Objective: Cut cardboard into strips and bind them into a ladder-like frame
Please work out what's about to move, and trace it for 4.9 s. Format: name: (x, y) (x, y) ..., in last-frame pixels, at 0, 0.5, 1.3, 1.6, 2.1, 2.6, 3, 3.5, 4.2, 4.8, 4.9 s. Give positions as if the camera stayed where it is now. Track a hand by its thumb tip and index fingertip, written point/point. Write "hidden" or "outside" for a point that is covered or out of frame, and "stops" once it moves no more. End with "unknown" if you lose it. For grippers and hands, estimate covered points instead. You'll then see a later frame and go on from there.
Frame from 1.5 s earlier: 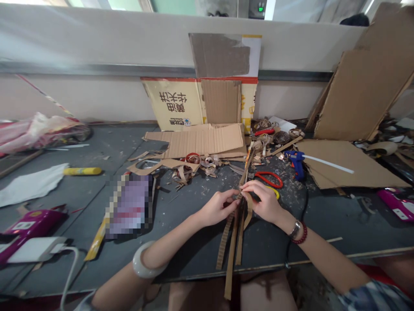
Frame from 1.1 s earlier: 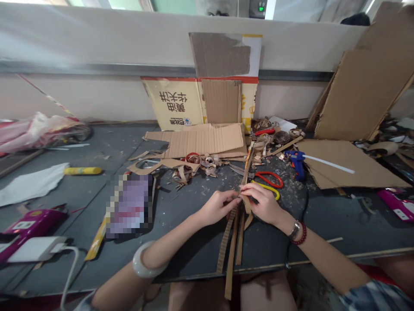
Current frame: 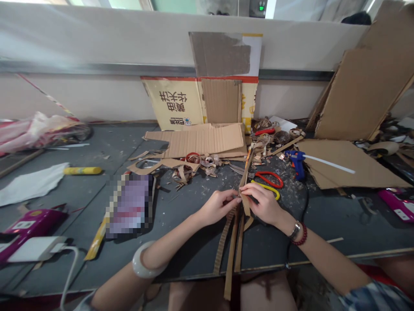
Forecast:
left hand: (241, 200)/(240, 203) (240, 201)/(242, 202) (240, 201)/(242, 203) (242, 202)/(241, 203) (240, 201)/(242, 203) (240, 201)/(242, 203) (236, 195)/(239, 190) (235, 200)/(237, 199) (238, 198)/(236, 205) (239, 196)/(244, 196) (239, 196)/(244, 197)
right hand: (247, 196)/(241, 197) (248, 194)/(244, 194) (247, 195)/(243, 194) (246, 197)/(240, 196) (248, 196)/(241, 196) (245, 196)/(242, 196) (248, 191)/(241, 189) (238, 203)/(240, 197) (245, 196)/(240, 197) (248, 191)/(245, 192) (248, 191)/(245, 191)

